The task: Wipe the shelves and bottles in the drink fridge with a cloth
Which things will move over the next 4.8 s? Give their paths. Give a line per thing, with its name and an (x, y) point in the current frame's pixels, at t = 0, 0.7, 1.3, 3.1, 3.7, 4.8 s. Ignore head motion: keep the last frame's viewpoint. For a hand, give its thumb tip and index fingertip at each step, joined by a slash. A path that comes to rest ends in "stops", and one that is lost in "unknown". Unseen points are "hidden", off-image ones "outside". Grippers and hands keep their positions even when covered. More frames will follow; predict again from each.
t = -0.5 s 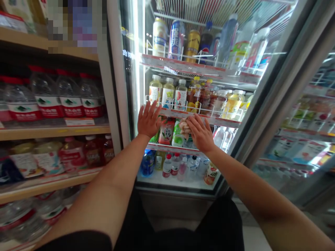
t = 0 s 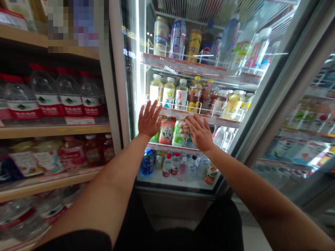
patterned brown and white cloth: (185, 128) (181, 121) (192, 120) (203, 128) (201, 129) hidden
left hand: (160, 117)/(161, 105) (182, 140)/(193, 136) (182, 137)/(193, 133) (194, 135)/(200, 136) (190, 135)/(198, 136) (165, 125)/(172, 122)
right hand: (192, 130)/(185, 119) (184, 127)/(180, 117) (200, 123)/(196, 111) (96, 172)/(50, 188) (100, 173)/(27, 169) (171, 122)/(151, 109)

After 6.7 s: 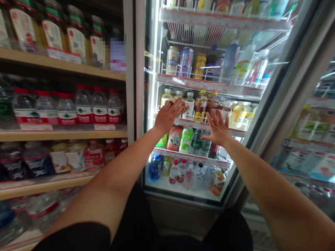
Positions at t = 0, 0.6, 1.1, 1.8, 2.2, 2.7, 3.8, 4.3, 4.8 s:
patterned brown and white cloth: (181, 107) (183, 115) (178, 112) (181, 117) (182, 121) (174, 114) (178, 125) (177, 117) (182, 111)
left hand: (173, 116)/(184, 107) (176, 122)/(186, 115) (173, 120)/(182, 114) (173, 123)/(183, 118) (174, 125)/(185, 122) (170, 124)/(178, 117) (172, 132)/(181, 126) (173, 126)/(181, 120) (175, 118)/(183, 112)

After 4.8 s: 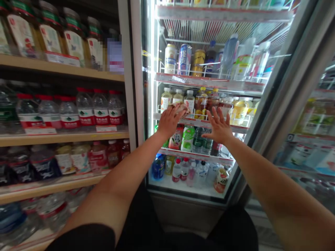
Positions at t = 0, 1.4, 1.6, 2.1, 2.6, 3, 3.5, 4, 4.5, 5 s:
patterned brown and white cloth: (181, 110) (188, 100) (194, 108) (195, 111) (198, 119) (196, 121) (195, 122) (194, 123) (189, 122) (185, 115)
left hand: (175, 118)/(183, 111) (184, 110)/(192, 101) (188, 115)/(197, 108) (190, 120)/(199, 112) (191, 127)/(200, 122) (191, 128)/(200, 124) (190, 129)/(198, 125) (188, 129)/(197, 125) (185, 127)/(193, 124) (181, 124)/(188, 117)

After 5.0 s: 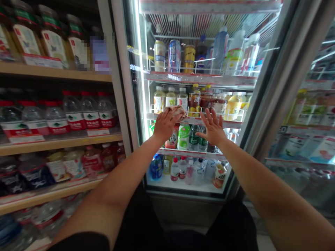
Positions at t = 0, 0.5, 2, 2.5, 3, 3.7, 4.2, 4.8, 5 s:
patterned brown and white cloth: (177, 113) (179, 115) (179, 108) (186, 109) (186, 106) (182, 106) (185, 101) (195, 105) (193, 101)
left hand: (174, 122)/(181, 115) (175, 122)/(182, 116) (174, 116)/(182, 109) (182, 116)/(190, 110) (181, 115)/(189, 108) (176, 112)/(185, 106) (183, 111)/(190, 103) (189, 112)/(198, 105) (189, 111)/(196, 102)
right hand: (197, 133)/(201, 112) (197, 133)/(202, 112) (197, 133)/(202, 113) (197, 133)/(202, 113) (197, 133)/(202, 113) (203, 129)/(202, 114) (203, 128)/(213, 108) stops

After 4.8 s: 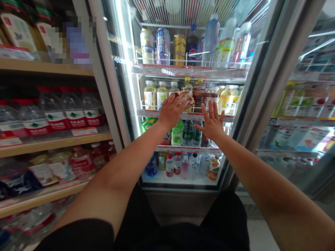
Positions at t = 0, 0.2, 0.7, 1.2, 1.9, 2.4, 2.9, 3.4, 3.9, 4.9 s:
patterned brown and white cloth: (185, 100) (183, 96) (189, 101) (188, 100) (182, 102) (174, 101) (169, 106) (169, 105) (168, 102) (168, 102)
left hand: (180, 107)/(188, 100) (179, 106)/(187, 97) (183, 109)/(192, 102) (184, 108)/(192, 101) (177, 110)/(186, 103) (169, 110)/(177, 101) (165, 114)/(173, 106) (163, 114)/(172, 106) (161, 111)/(170, 103) (162, 110)/(171, 102)

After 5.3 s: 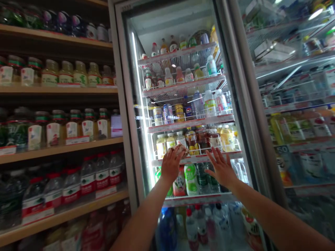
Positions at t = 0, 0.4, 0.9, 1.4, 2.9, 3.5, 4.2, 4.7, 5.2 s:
patterned brown and white cloth: (180, 151) (180, 151) (181, 151) (182, 152) (193, 157) (199, 158) (192, 172) (188, 175) (204, 150)
left hand: (176, 159)/(183, 151) (176, 160)/(183, 151) (178, 160)/(183, 151) (179, 161)/(185, 152) (189, 165)/(197, 157) (200, 166)/(206, 160) (175, 163)/(178, 154) (177, 165)/(179, 155) (178, 168)/(179, 157)

